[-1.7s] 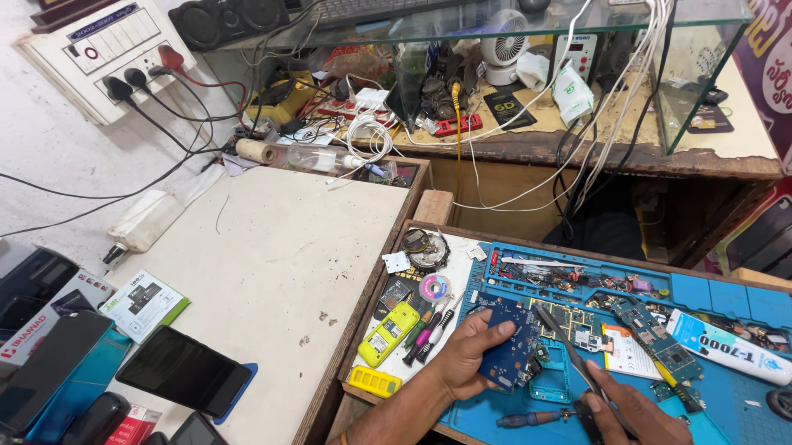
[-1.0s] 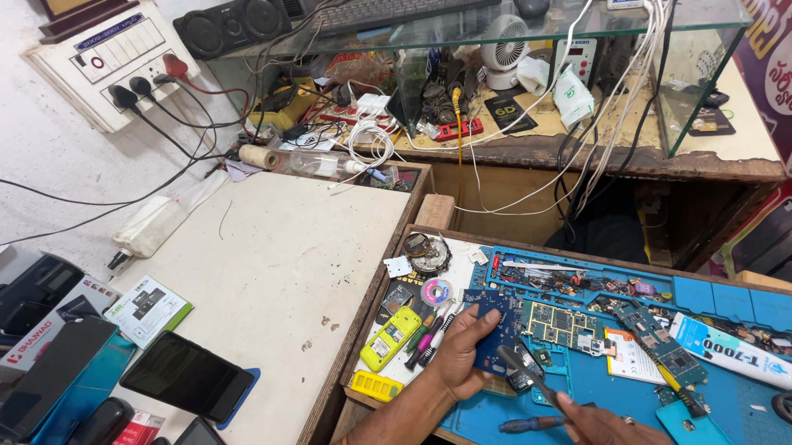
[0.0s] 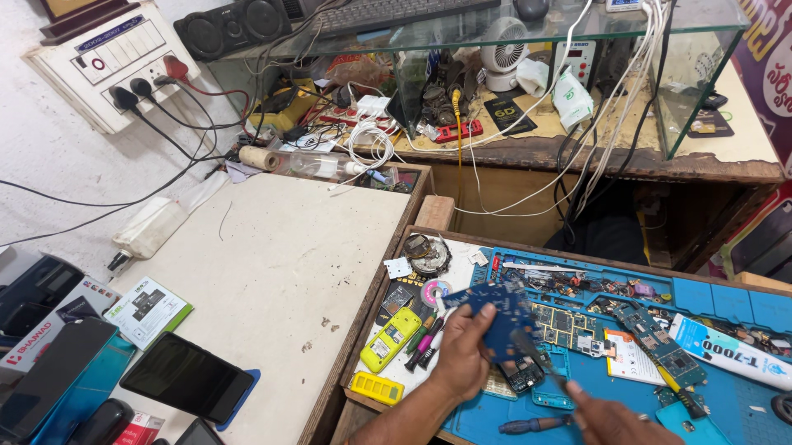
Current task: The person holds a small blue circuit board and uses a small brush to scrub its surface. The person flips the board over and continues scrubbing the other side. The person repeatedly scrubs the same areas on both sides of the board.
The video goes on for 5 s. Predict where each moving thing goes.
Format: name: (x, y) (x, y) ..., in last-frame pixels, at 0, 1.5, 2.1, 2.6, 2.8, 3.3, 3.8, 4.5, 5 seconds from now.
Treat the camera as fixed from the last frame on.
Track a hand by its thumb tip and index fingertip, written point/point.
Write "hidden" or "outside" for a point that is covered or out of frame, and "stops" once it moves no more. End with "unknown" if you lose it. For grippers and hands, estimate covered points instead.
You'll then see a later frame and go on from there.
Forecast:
small blue circuit board: (502, 318) (546, 348) (530, 322) (534, 325) (524, 317) (509, 304) (515, 326) (559, 382) (577, 373)
gray toothbrush with dark bristles: (564, 384) (601, 361) (598, 360) (596, 356) (596, 358) (594, 361) (610, 352) (591, 367) (606, 368)
left hand: (489, 308)/(504, 309) (538, 356)/(543, 343) (520, 329)/(523, 316) (525, 337)/(532, 325) (518, 330)/(524, 321) (502, 313)/(504, 303) (494, 307)/(510, 320) (546, 371)/(555, 369) (571, 435)/(556, 332)
right hand: (574, 411)/(571, 387) (609, 392)/(610, 359) (606, 391)/(610, 361) (607, 390)/(610, 361) (606, 389)/(608, 359) (603, 391)/(603, 361) (620, 383)/(619, 356) (584, 409)/(589, 406) (585, 412)/(599, 408)

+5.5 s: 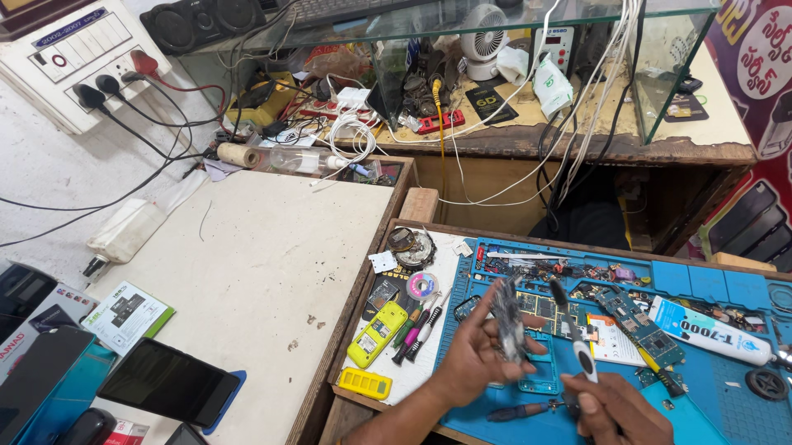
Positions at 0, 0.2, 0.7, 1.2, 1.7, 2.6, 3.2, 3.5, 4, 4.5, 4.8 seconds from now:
small blue circuit board: (509, 321) (483, 297) (487, 315) (506, 322) (507, 322) (503, 318) (510, 326) (521, 350) (493, 315) (514, 341) (497, 322)
gray toothbrush with dark bristles: (580, 347) (589, 335) (567, 350) (569, 350) (556, 354) (553, 364) (537, 369) (554, 362) (549, 356) (567, 347) (557, 356)
left hand: (522, 370)/(514, 291) (453, 306)/(503, 289) (449, 311)/(494, 272) (528, 381)/(495, 271) (492, 346)/(494, 273) (501, 344)/(504, 279) (491, 350)/(525, 295) (498, 368)/(540, 321) (450, 307)/(515, 293) (476, 336)/(533, 324) (455, 304)/(521, 305)
right hand: (582, 390)/(572, 377) (597, 388)/(583, 364) (586, 387)/(578, 353) (588, 380)/(584, 352) (570, 385)/(572, 358) (567, 394)/(567, 363) (560, 398)/(558, 368) (570, 391)/(570, 361) (564, 389)/(561, 356) (578, 381)/(582, 350) (568, 389)/(570, 358)

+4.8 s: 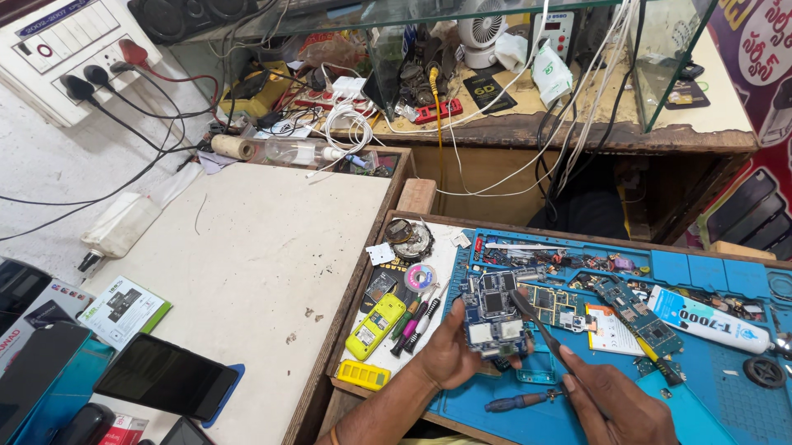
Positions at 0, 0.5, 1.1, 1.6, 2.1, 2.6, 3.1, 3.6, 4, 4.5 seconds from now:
small blue circuit board: (495, 314) (493, 316) (503, 324) (514, 330) (497, 312) (474, 291) (470, 290) (470, 289) (460, 278) (471, 288)
gray toothbrush with dark bristles: (556, 347) (580, 330) (564, 335) (541, 358) (527, 366) (528, 353) (551, 346) (548, 352) (562, 346) (551, 348)
left hand: (453, 297)/(520, 298) (449, 301)/(522, 296) (461, 305)/(527, 306) (487, 333)/(529, 298) (465, 314)/(517, 288) (440, 295)/(486, 269) (454, 311)/(482, 262) (478, 317)/(474, 260) (450, 296)/(464, 253) (446, 296)/(484, 263)
right hand: (566, 380)/(568, 350) (588, 366)/(589, 332) (575, 367)/(574, 333) (554, 385)/(550, 354) (544, 394)/(539, 361) (547, 386)/(541, 350) (563, 379)/(560, 344) (562, 385)/(556, 350) (571, 378)/(571, 344) (565, 383)/(563, 350)

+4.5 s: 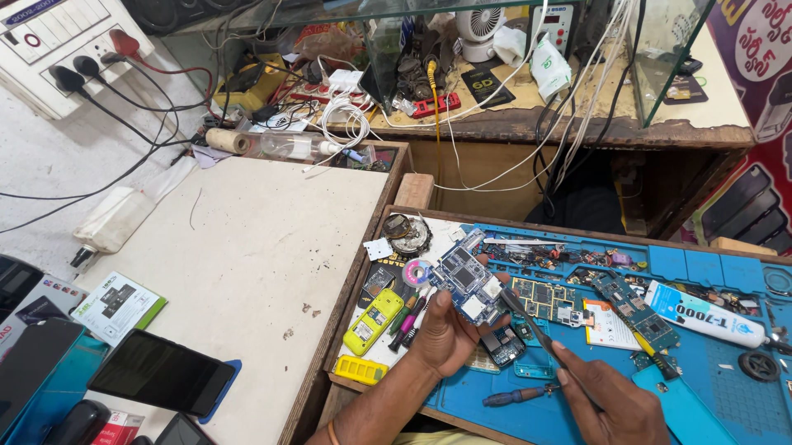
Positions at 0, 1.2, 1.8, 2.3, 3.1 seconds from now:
small blue circuit board: (469, 283) (473, 286) (469, 286) (475, 292) (477, 306)
gray toothbrush with dark bristles: (548, 344) (536, 357) (540, 351) (543, 345) (577, 335)
left hand: (444, 291)/(482, 258) (438, 283)/(491, 267) (461, 308)/(478, 261) (481, 320)/(479, 261) (430, 284)/(512, 299)
right hand: (562, 378)/(561, 345) (556, 390)/(551, 353) (553, 384)/(552, 349) (553, 380)/(556, 346) (589, 370)/(593, 338)

